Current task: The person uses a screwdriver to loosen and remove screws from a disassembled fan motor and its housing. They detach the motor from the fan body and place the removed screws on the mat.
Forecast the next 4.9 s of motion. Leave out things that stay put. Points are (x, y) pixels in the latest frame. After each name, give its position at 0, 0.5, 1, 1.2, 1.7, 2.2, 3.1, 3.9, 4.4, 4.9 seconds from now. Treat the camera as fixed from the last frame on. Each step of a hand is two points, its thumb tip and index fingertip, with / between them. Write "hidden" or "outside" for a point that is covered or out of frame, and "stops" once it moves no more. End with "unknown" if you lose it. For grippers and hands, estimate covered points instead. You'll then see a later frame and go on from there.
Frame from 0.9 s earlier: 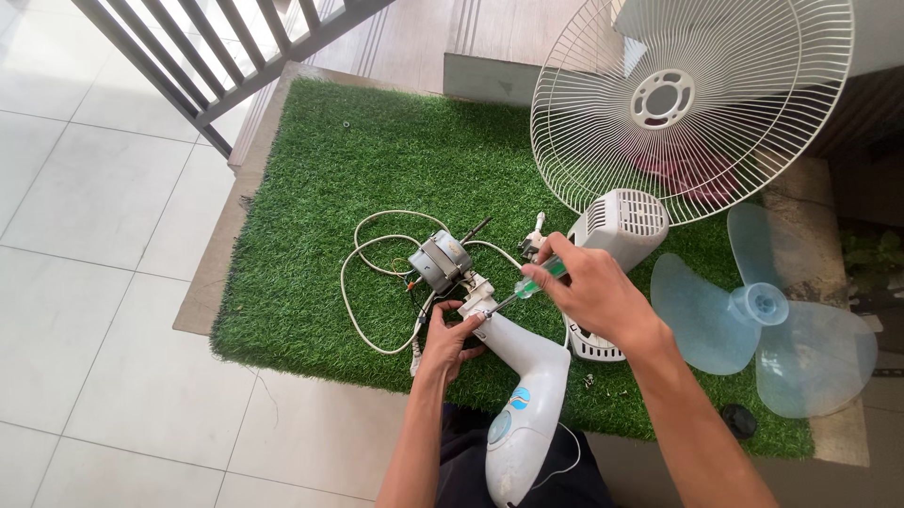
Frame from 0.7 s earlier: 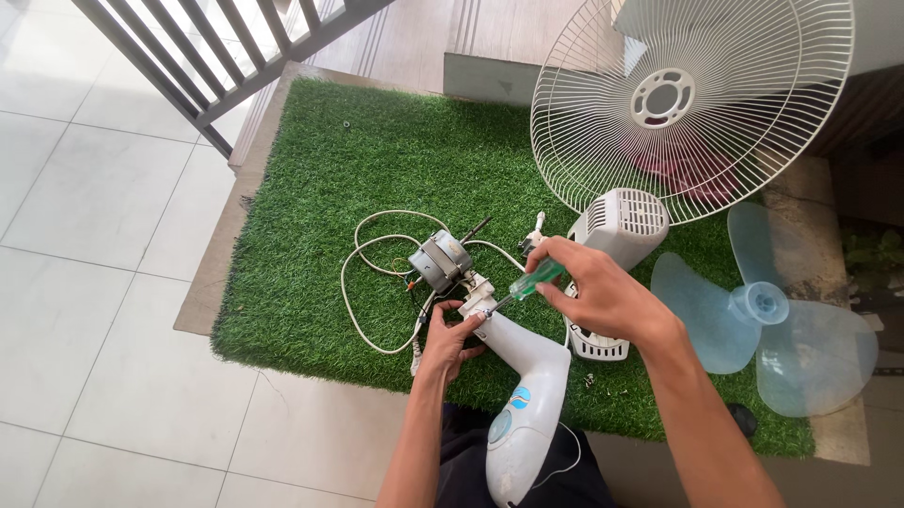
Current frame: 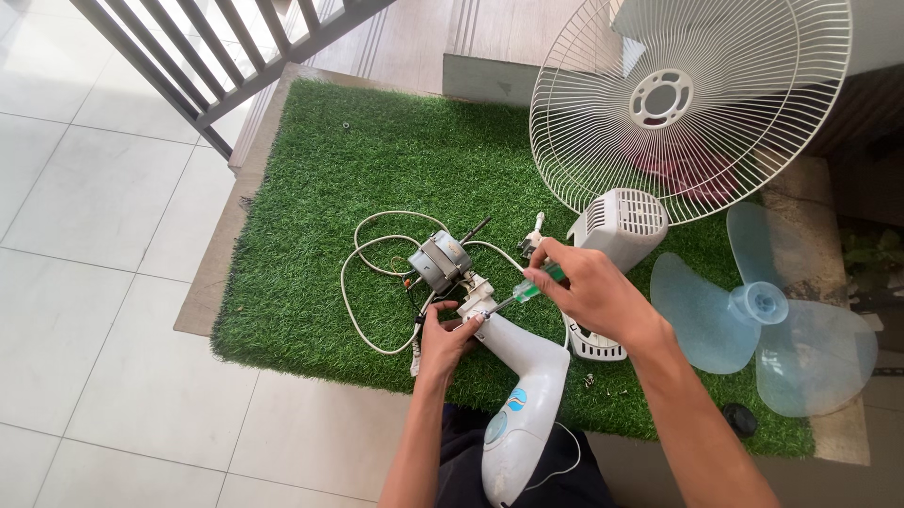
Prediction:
left hand: (481, 318)/(457, 305) (483, 321)/(487, 307) stops
right hand: (528, 278)/(538, 265) (528, 289)/(531, 262) (523, 291)/(523, 262) (519, 284)/(528, 261) (518, 284)/(524, 254) (513, 287)/(536, 272) (520, 289)/(526, 265) (513, 288)/(519, 268) (517, 288)/(524, 262) (513, 284)/(532, 272)

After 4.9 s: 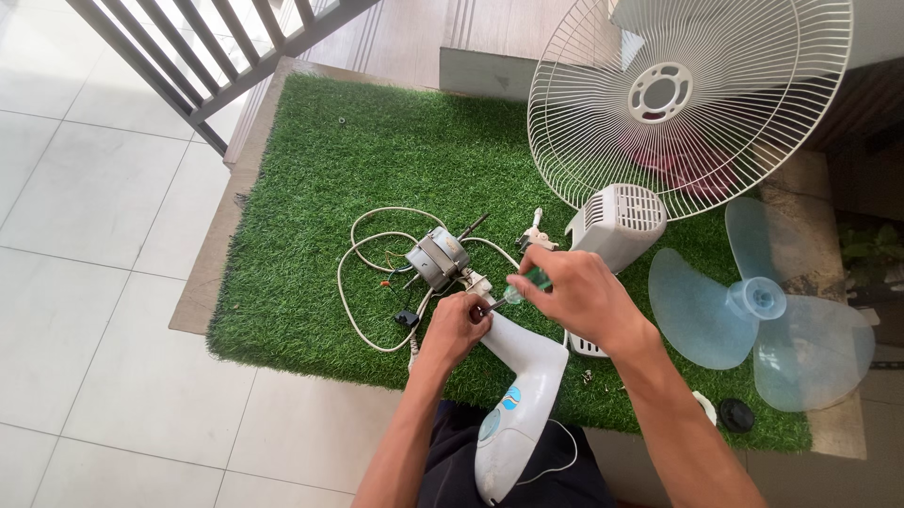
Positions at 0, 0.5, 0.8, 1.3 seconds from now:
right hand: (510, 283)/(530, 270) (511, 295)/(518, 270) (512, 291)/(524, 270) (508, 302)/(518, 275)

